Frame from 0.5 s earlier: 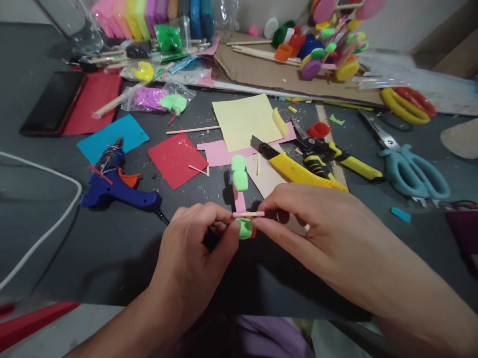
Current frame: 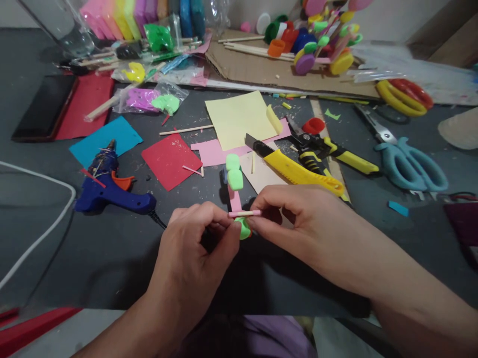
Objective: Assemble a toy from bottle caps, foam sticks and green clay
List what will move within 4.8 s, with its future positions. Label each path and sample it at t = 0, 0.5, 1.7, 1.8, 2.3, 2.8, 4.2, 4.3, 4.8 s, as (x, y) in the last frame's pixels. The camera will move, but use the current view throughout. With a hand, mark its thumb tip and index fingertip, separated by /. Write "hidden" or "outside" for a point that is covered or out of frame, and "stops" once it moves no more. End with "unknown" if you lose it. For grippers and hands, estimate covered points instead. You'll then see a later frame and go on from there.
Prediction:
toy bike of bottle caps, sticks and green clay: (238, 202) (237, 204) (234, 202) (234, 203) (238, 201) (247, 205) (278, 245) (278, 250) (272, 248)
left hand: (231, 219)/(232, 235) (232, 220)/(232, 237) (231, 221)/(237, 220) (231, 221)/(237, 219) (234, 222)/(241, 220) (223, 214)/(236, 203) (284, 216)/(291, 248) (287, 220)/(304, 249) (283, 218)/(308, 234)
right hand: (248, 216)/(260, 230) (247, 220)/(260, 236) (242, 219)/(254, 232) (242, 218)/(254, 231) (248, 217)/(261, 227) (266, 212)/(280, 224) (294, 229)/(307, 250) (290, 235)/(306, 257) (283, 227)/(297, 235)

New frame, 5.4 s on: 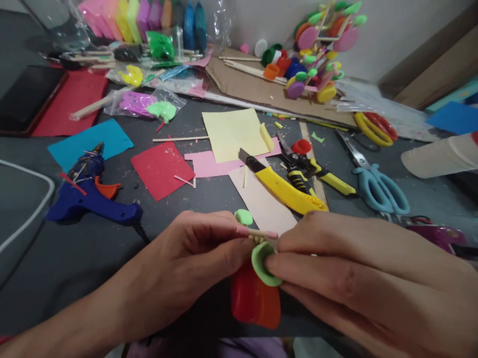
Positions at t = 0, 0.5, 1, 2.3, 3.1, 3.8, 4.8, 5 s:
toy bike of bottle caps, sticks and green clay: (257, 268) (264, 269) (263, 269) (263, 266) (265, 264) (268, 265) (254, 266) (251, 268)
left hand: (264, 238)/(297, 244) (273, 245)/(305, 264) (271, 243)/(307, 264) (277, 242)/(305, 259) (282, 248)/(302, 270) (280, 244)/(290, 286) (274, 233)/(278, 257) (267, 227)/(285, 240)
right hand: (285, 267)/(286, 279) (283, 261)/(276, 282) (281, 263)/(274, 272) (286, 262)/(271, 268) (281, 266)/(279, 274) (285, 287)/(269, 263) (285, 241)/(264, 250) (268, 237)/(251, 251)

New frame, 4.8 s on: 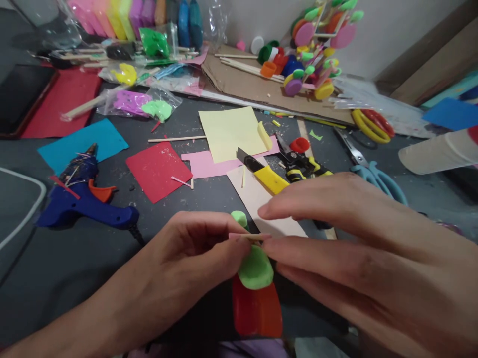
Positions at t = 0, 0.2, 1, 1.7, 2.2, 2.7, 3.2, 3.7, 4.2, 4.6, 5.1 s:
toy bike of bottle caps, sticks and green clay: (255, 271) (252, 274) (255, 275) (246, 243) (259, 239) (271, 254) (277, 259) (272, 264) (275, 264) (277, 261) (269, 262)
left hand: (276, 236)/(279, 261) (268, 230)/(287, 243) (272, 243)/(274, 264) (242, 202)/(231, 227) (259, 233)/(234, 241) (264, 256)/(240, 252) (272, 255)/(251, 267) (272, 275)/(248, 277) (265, 240)/(245, 272) (250, 245)/(245, 267) (263, 261)/(234, 270)
right hand: (287, 244)/(265, 255) (269, 240)/(251, 255) (271, 254)/(258, 256) (246, 302)/(254, 208) (271, 254)/(258, 232) (283, 274)/(264, 249) (291, 275)/(271, 247) (287, 277)/(264, 250) (291, 286)/(263, 245) (297, 290)/(265, 244) (285, 280)/(263, 250)

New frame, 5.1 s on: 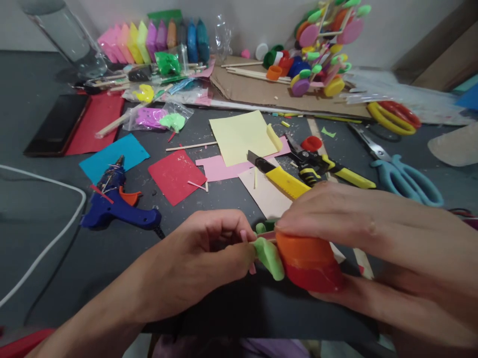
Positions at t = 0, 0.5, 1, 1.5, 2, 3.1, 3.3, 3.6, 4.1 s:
left hand: (281, 255)/(254, 263) (263, 242)/(255, 262) (277, 257)/(247, 265) (279, 264)/(256, 267) (282, 262)/(252, 266) (265, 248)/(257, 268) (271, 254)/(255, 270) (272, 250)/(255, 269) (285, 261)/(263, 276)
right hand: (302, 269)/(280, 242) (306, 274)/(281, 241) (299, 272)/(282, 249) (309, 272)/(282, 241) (300, 273)/(280, 248) (301, 267)/(282, 242) (300, 272)/(282, 245) (300, 273)/(281, 248) (292, 262)/(271, 233)

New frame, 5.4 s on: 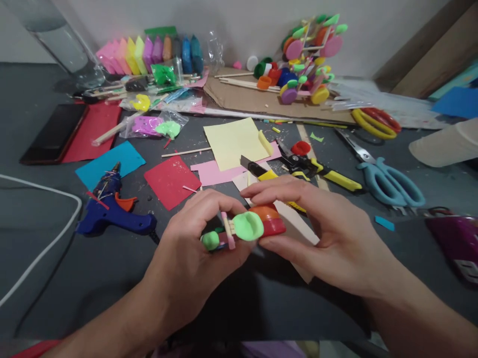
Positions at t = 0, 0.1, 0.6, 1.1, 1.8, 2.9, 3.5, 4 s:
toy bike of bottle caps, sticks and green clay: (242, 230) (245, 230) (250, 232) (250, 231) (247, 228) (256, 231) (257, 227) (252, 227)
left hand: (249, 231)/(245, 223) (253, 233)/(249, 224) (261, 235)/(257, 228) (252, 236)/(256, 228) (255, 237)/(255, 218) (250, 237)/(258, 228) (250, 225)/(259, 228) (244, 223)/(253, 230)
right hand: (254, 242)/(251, 207) (257, 246)/(251, 213) (260, 237)/(254, 218) (257, 237)/(255, 218) (255, 233)/(251, 211) (261, 244)/(263, 229) (257, 241)/(259, 216) (261, 233)/(262, 223)

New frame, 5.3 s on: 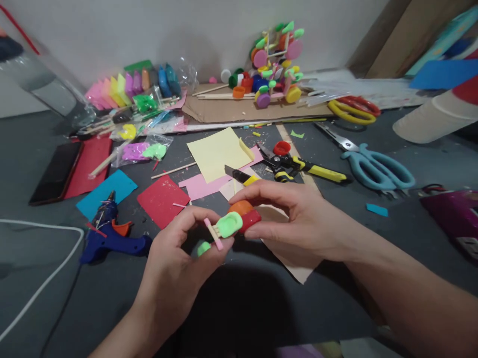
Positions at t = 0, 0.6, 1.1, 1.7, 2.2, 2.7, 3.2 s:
toy bike of bottle caps, sticks and green clay: (226, 229) (250, 251) (241, 248) (241, 251) (235, 242) (228, 235) (233, 242)
left hand: (224, 237)/(219, 226) (243, 258)/(248, 223) (235, 249)/(235, 224) (246, 273)/(232, 228) (245, 268)/(228, 219) (230, 238)/(227, 225) (231, 243)/(232, 220)
right hand: (238, 230)/(231, 212) (248, 244)/(235, 220) (243, 243)/(231, 224) (243, 245)/(232, 226) (243, 235)/(233, 220) (248, 229)/(234, 217) (307, 172)/(312, 181)

